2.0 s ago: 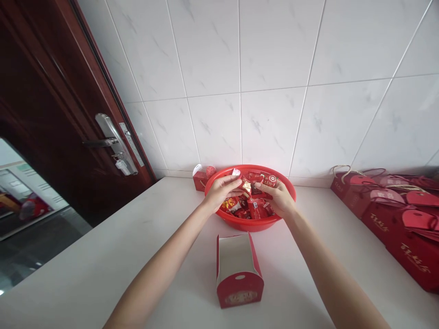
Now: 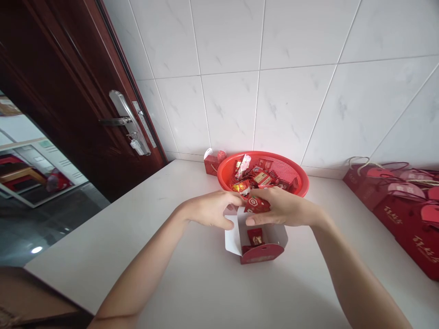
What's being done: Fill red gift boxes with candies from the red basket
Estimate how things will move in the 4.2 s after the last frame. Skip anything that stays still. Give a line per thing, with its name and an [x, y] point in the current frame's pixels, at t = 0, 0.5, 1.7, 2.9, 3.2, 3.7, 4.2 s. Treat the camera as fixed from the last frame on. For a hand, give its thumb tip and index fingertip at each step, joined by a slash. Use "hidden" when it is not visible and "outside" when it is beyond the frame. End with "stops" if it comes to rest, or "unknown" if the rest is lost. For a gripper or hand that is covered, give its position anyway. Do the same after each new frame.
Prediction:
red gift box with gold oval emblem: [260, 239] [258, 238] [257, 237] [267, 245] [271, 246] [278, 248] [291, 249]
handful of dark red wrapped candies: [257, 210] [254, 223] [254, 241] hidden hidden hidden hidden
left hand: [231, 225]/[240, 220] [230, 223]/[243, 219] [251, 218]/[259, 205] [275, 232]/[270, 231] [276, 242]/[276, 226] [285, 239]/[277, 230] [285, 237]/[292, 225]
right hand: [245, 224]/[256, 213] [256, 221]/[246, 222] [271, 250]/[268, 251] [287, 247]/[286, 239] [292, 245]/[291, 235] [276, 260]/[279, 235] [286, 250]/[287, 222]

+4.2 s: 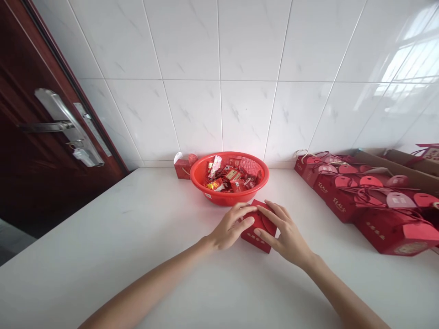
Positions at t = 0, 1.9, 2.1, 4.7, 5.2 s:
left hand: [254, 217]/[259, 208] [259, 229]/[261, 236] [258, 232]/[259, 239] unknown

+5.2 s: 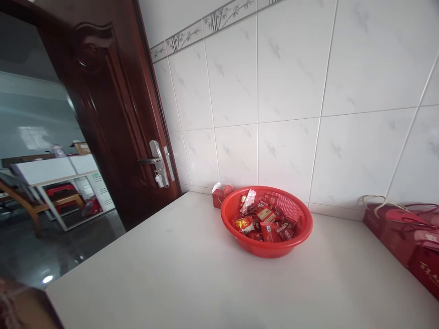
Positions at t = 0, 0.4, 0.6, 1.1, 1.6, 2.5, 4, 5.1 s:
red gift box with double-happiness label and cord handles: hidden [209, 265] [229, 281] [251, 279] [254, 310] [256, 283] stops

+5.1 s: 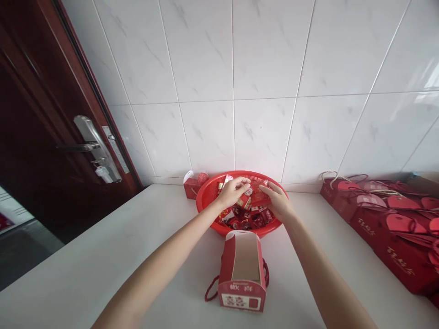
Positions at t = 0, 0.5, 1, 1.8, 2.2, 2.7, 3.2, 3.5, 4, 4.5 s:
bunch of red and pastel candy packets: [259, 190] [259, 187] [258, 187] [259, 188] [267, 187] [266, 187] [267, 187] [268, 187] [267, 186] [259, 187]
left hand: [250, 185]/[250, 184] [257, 194]/[253, 185] [257, 196]/[254, 184] [259, 192]/[243, 196] [250, 211]/[250, 213] [244, 228]/[249, 218] [240, 228]/[247, 220] [244, 217]/[250, 206] [242, 192]/[244, 186] [238, 188]/[246, 186]
right hand: [257, 186]/[260, 187] [258, 187]/[263, 184] [258, 188]/[262, 182] [256, 186]/[260, 184] [260, 183]/[266, 181] stops

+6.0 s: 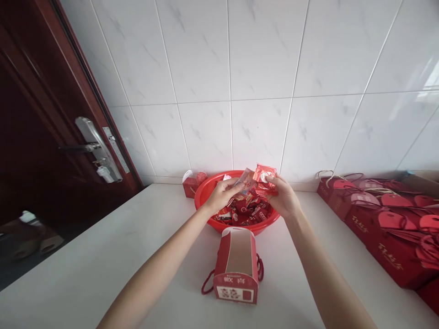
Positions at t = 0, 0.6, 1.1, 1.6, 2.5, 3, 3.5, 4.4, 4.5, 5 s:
red gift box with double-happiness label and cord handles: [236, 267] [236, 267] [238, 269] [237, 274] [235, 283] [233, 285] [233, 280] [227, 282] stops
bunch of red and pastel candy packets: [259, 181] [248, 192] [247, 200] [227, 230] [235, 249] [233, 242] [239, 259] [223, 282] [223, 282] hidden
left hand: [247, 183]/[251, 182] [223, 198]/[235, 202] [236, 238]/[234, 231] unknown
right hand: [264, 177]/[264, 173] [258, 192]/[249, 182] [255, 203]/[246, 187] [232, 232]/[224, 217] [238, 265]/[233, 239] [231, 245]/[229, 235] [242, 263]/[231, 247] [235, 274]/[222, 270] [237, 272]/[221, 264] [244, 257]/[229, 241]

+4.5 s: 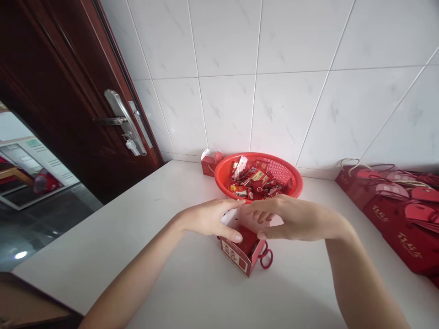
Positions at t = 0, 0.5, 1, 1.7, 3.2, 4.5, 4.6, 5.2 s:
red gift box with double-happiness label and cord handles: [244, 244] [242, 246] [240, 248] [241, 251] [245, 250] [245, 252] [245, 252] [250, 267]
left hand: [243, 242]/[249, 204] [246, 238]/[249, 196] [249, 233]/[240, 234] [242, 246]/[255, 225] [232, 229]/[236, 218] [252, 242]/[254, 229] [253, 243]/[255, 229] [263, 239]/[263, 230]
right hand: [260, 233]/[245, 226] [264, 224]/[249, 211] [260, 225]/[261, 220] [258, 227]/[253, 224] [257, 236]/[261, 247] [271, 253]/[273, 252] [274, 253]/[277, 253] [290, 237]/[287, 231]

